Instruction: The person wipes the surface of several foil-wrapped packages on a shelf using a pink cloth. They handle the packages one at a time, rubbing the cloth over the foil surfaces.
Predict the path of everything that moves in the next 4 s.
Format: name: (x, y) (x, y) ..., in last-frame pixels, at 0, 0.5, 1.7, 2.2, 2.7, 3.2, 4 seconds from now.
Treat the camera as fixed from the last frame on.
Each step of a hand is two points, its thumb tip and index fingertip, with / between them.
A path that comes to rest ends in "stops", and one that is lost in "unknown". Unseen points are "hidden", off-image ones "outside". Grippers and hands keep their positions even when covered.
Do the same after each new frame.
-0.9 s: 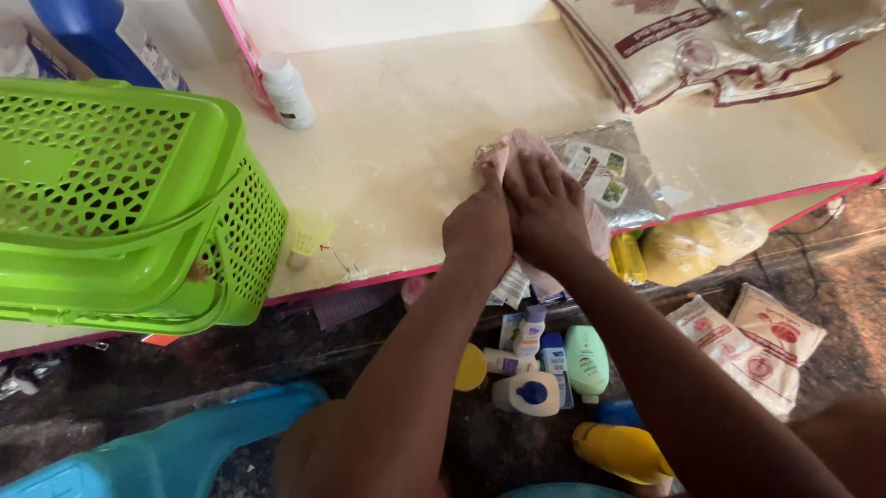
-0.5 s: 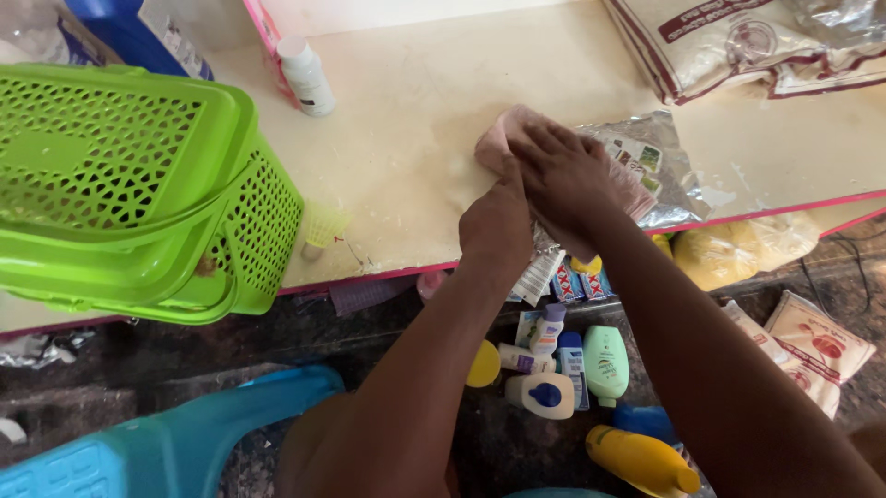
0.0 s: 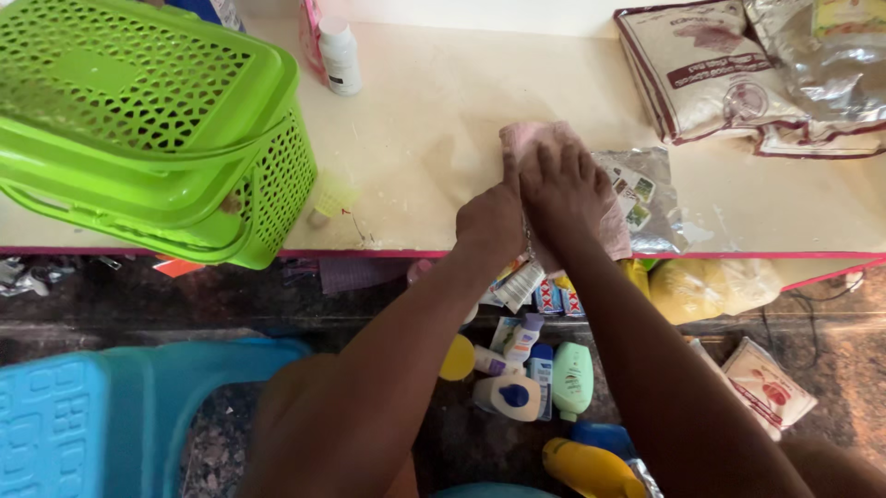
pink cloth: (554, 166) (555, 194) (596, 203) (632, 205) (658, 219) (652, 219) (606, 223)
left hand: (513, 224)/(500, 145) (515, 229)/(511, 149) (545, 239)/(572, 188) (537, 248)/(542, 198) (538, 252)/(543, 203) (545, 258)/(543, 200) (539, 251)/(539, 208)
right hand: (527, 174)/(543, 143) (539, 242)/(552, 197) (584, 251)/(589, 211) (615, 248)/(625, 224) (651, 250)/(665, 251) (666, 243)/(679, 258) (608, 258)/(613, 263)

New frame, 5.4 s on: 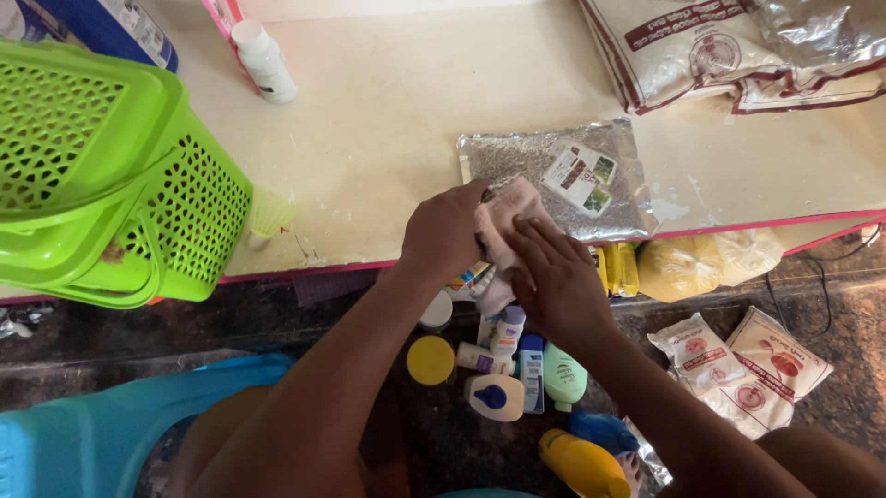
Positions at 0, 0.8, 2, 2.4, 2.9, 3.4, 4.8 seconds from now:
pink cloth: (509, 221) (579, 173) (570, 168) (539, 178) (591, 170) (593, 171) (588, 208)
left hand: (478, 240)/(482, 185) (492, 258)/(478, 172) (501, 260)/(485, 186) (493, 253)/(483, 187) (501, 262)/(482, 182) (502, 262)/(484, 186) (507, 251)/(498, 188)
right hand: (513, 273)/(514, 233) (575, 185)/(607, 148) (555, 196)/(571, 157) (507, 235)/(526, 186) (565, 198)/(593, 158) (583, 180)/(601, 147) (572, 244)/(581, 204)

